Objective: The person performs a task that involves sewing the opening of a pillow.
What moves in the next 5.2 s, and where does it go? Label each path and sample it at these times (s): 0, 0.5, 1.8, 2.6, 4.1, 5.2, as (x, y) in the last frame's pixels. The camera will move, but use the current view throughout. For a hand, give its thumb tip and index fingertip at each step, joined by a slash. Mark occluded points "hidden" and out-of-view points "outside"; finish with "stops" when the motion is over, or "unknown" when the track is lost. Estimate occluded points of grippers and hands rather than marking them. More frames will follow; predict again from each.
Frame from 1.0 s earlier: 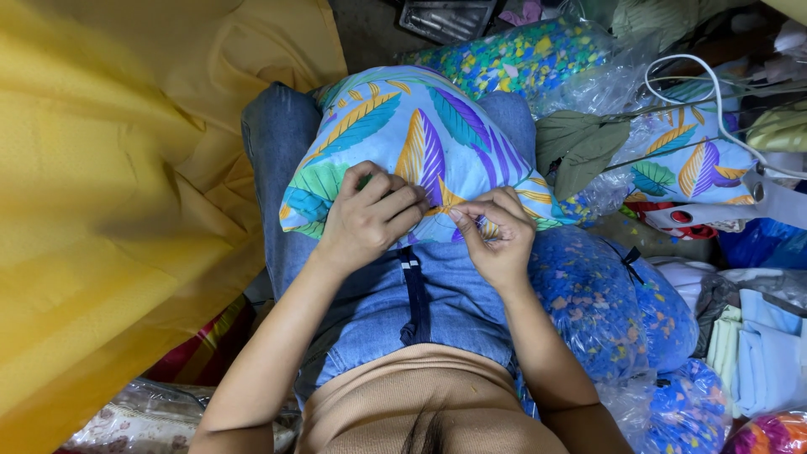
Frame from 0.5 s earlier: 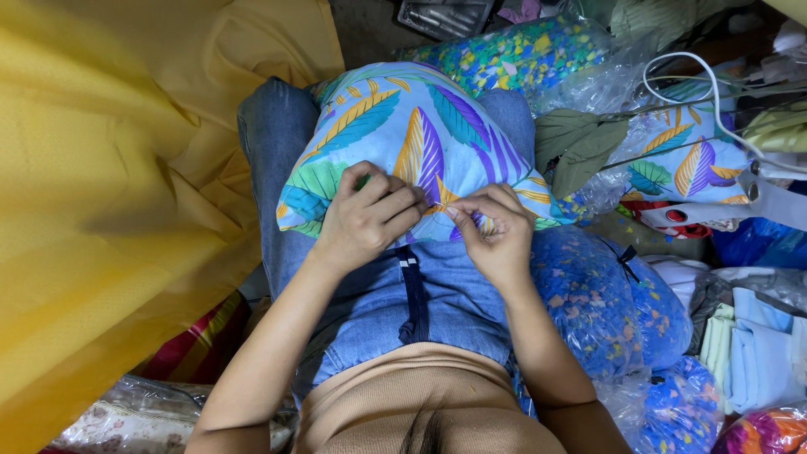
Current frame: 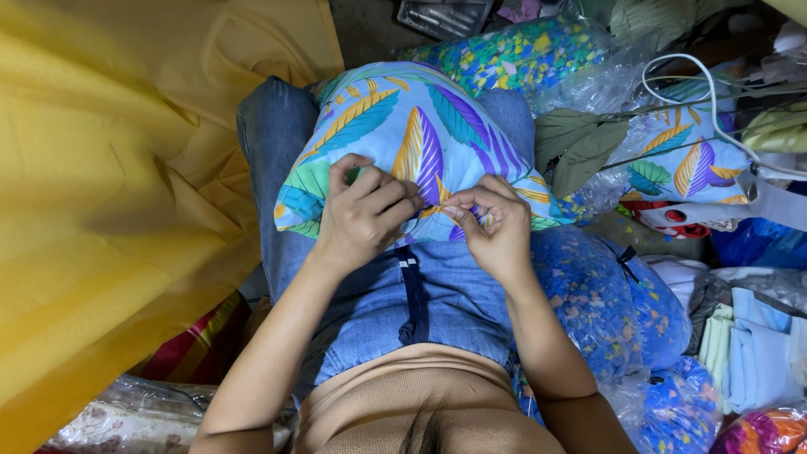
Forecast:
blue leaf-print pillow: (411, 149) (411, 150) (425, 160) (423, 142) (426, 145) (415, 146)
sewing needle with thread: (434, 207) (426, 206) (539, 209) (559, 202) hidden (451, 203)
left hand: (419, 193)/(412, 209) (422, 199)/(418, 194) (414, 191)/(414, 213) (387, 186)/(374, 216) (435, 232)/(422, 210) (424, 203)/(413, 208)
right hand: (443, 204)/(447, 203) (433, 200)/(437, 198) (568, 207)/(567, 209) (598, 193)/(591, 193) (661, 261)/(652, 241) (462, 199)/(454, 198)

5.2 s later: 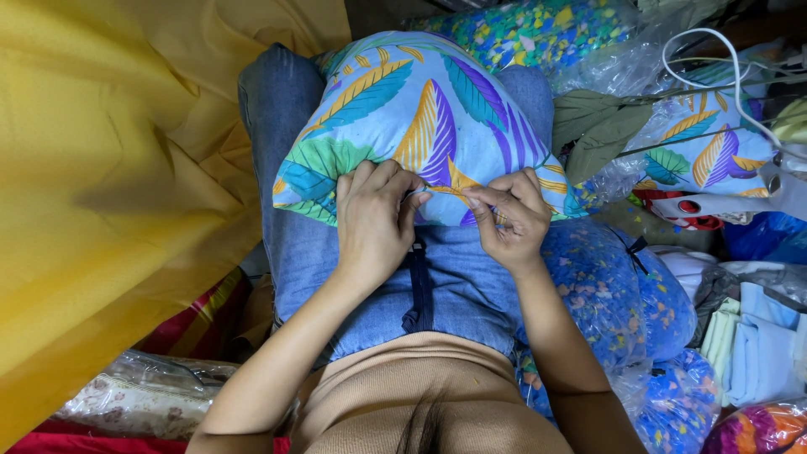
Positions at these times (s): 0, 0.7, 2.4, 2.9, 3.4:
sewing needle with thread: (459, 193) (446, 188) (434, 252) hidden hidden
left hand: (430, 192)/(418, 196) (430, 192)/(416, 198) (412, 227)/(411, 221) (412, 200)/(405, 207) (412, 202)/(407, 205)
right hand: (471, 189)/(462, 188) (466, 184)/(455, 185) (442, 249)/(446, 249) outside/(782, 349) unknown

